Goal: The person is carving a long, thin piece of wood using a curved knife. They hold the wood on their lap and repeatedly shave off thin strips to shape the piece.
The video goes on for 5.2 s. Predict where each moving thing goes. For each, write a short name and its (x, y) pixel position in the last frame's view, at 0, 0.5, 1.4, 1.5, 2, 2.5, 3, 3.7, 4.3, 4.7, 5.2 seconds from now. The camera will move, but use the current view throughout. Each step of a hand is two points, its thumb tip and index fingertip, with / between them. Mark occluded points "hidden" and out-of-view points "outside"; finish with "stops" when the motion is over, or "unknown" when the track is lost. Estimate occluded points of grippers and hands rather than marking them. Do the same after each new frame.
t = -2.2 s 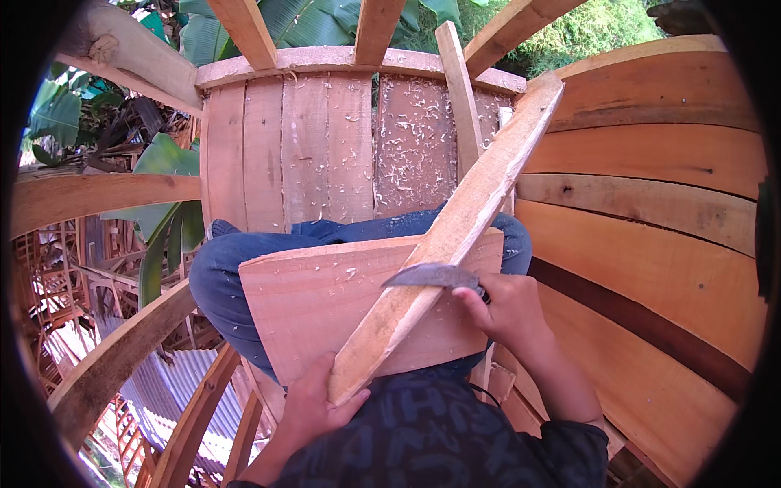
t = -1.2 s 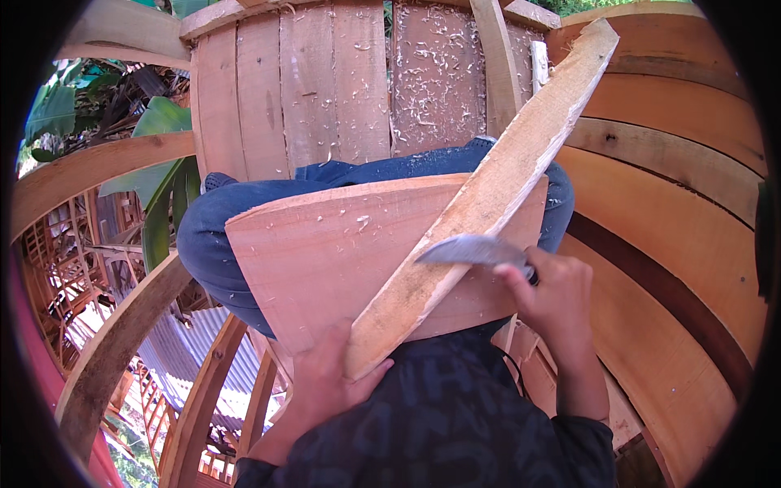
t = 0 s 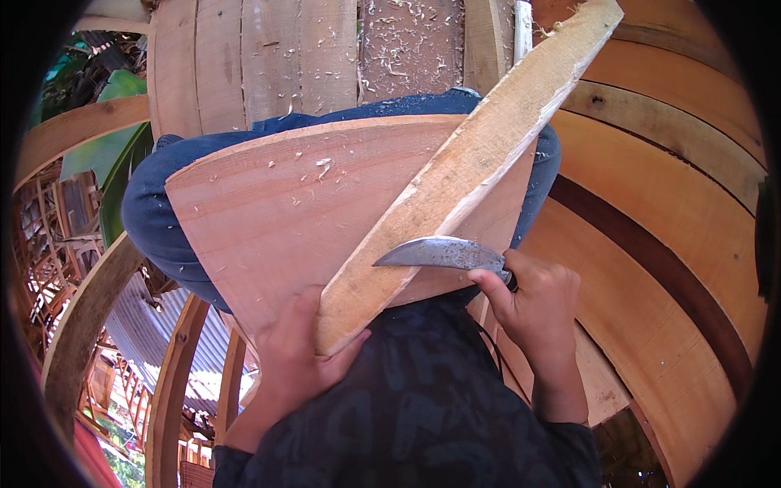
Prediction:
long curved wooden piece: (464, 171) (458, 177) (459, 159) (467, 155) (448, 168) (449, 162) (469, 147) (475, 152) stops
curved knife: (447, 253) (452, 244) (540, 146) (446, 222) (488, 181) (543, 136) (405, 260) (423, 249) (422, 246) (466, 203) (448, 221)
right hand: (471, 270)/(512, 280) (469, 266)/(509, 274) (522, 195)/(541, 215) (472, 245)/(504, 245) (503, 208)/(521, 213) (538, 174)/(534, 195) (456, 260)/(479, 260) (452, 269)/(483, 269) (451, 271)/(484, 273) (483, 232)/(507, 239) (460, 253)/(486, 258)

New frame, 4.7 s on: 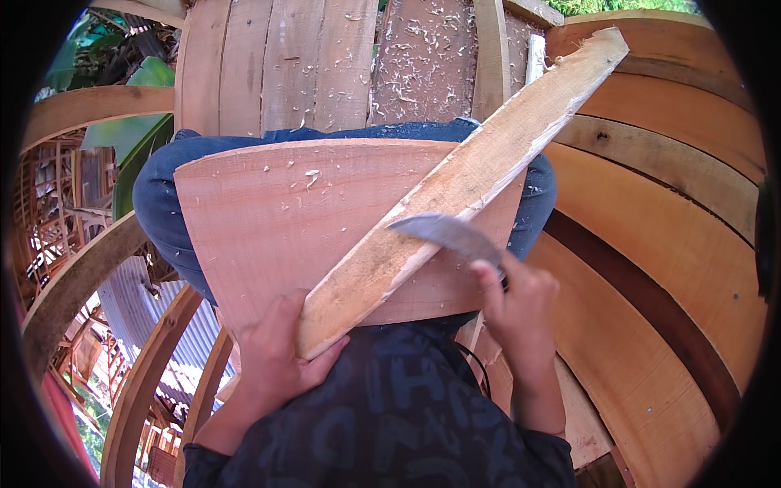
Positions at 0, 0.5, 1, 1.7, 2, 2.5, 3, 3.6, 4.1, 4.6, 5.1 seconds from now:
long curved wooden piece: (464, 185) (470, 186) (451, 189) (446, 185) (444, 183) (446, 186) (432, 186) (438, 186) (433, 196) (441, 178) (467, 226)
curved knife: (454, 234) (434, 250) (475, 228) (519, 179) (520, 179) (440, 230) (455, 211) (393, 253) (498, 159) (453, 217) (544, 215)
left hand: (343, 341)/(310, 295) (346, 340)/(314, 293) (341, 338)/(308, 295) (341, 335)/(307, 294) (341, 338)/(308, 295) (344, 337)/(309, 292) (342, 336)/(306, 293) (343, 335)/(308, 290) (341, 341)/(308, 292) (344, 349)/(294, 292) (348, 379)/(370, 334)
right hand: (466, 263)/(493, 275) (440, 282)/(470, 292) (486, 253)/(514, 262) (505, 224)/(512, 245) (513, 221)/(520, 246) (441, 271)/(474, 283) (453, 257)/(478, 265) (449, 261)/(470, 263) (492, 208)/(496, 210) (378, 275)/(382, 238) (441, 262)/(443, 215)

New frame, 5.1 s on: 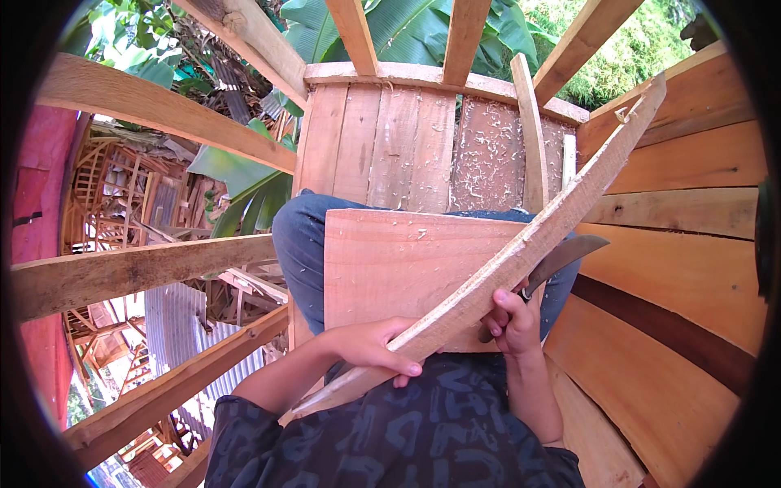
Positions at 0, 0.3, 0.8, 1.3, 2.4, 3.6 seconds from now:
long curved wooden piece: (512, 268) (505, 254) (506, 233) (514, 228) (543, 235) (507, 228)
curved knife: (561, 257) (525, 290) (446, 327) (462, 314) (515, 293) (454, 309)
left hand: (419, 376)/(438, 354) (422, 368)/(445, 330) (418, 365)/(424, 335) (423, 361)/(430, 326) (432, 356)/(411, 315) (407, 358)/(416, 320)
right hand: (495, 289)/(498, 263) (490, 298)/(493, 303) (444, 336)/(500, 326) (458, 322)/(515, 315) (479, 296)/(485, 288) (461, 323)/(488, 332)

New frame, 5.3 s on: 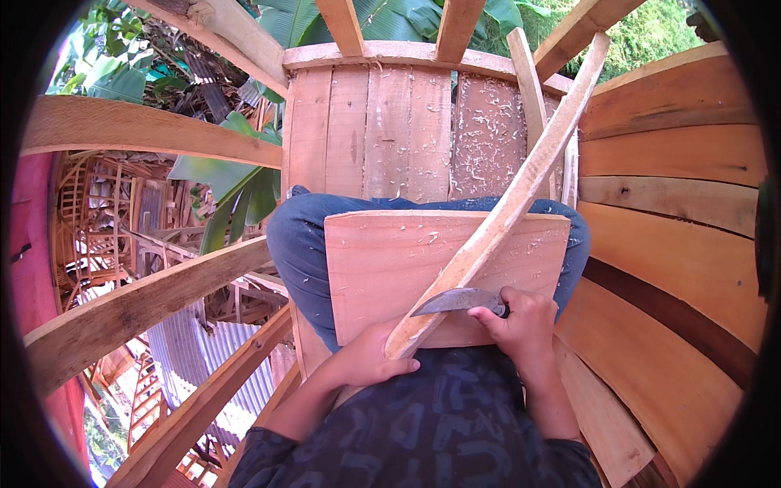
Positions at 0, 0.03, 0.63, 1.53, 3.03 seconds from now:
long curved wooden piece: (503, 220) (503, 220) (505, 218) (524, 216) (509, 213)
curved knife: (464, 299) (463, 299) (575, 243) (487, 294) (518, 245)
left hand: (417, 368)/(425, 328) (417, 368)/(425, 329) (417, 369)/(426, 332) (427, 362)/(423, 327) (408, 358)/(382, 324)
right hand: (465, 312)/(506, 311) (465, 311)/(508, 309) (567, 264)/(582, 290) (502, 301)/(525, 309) (529, 264)/(544, 276)

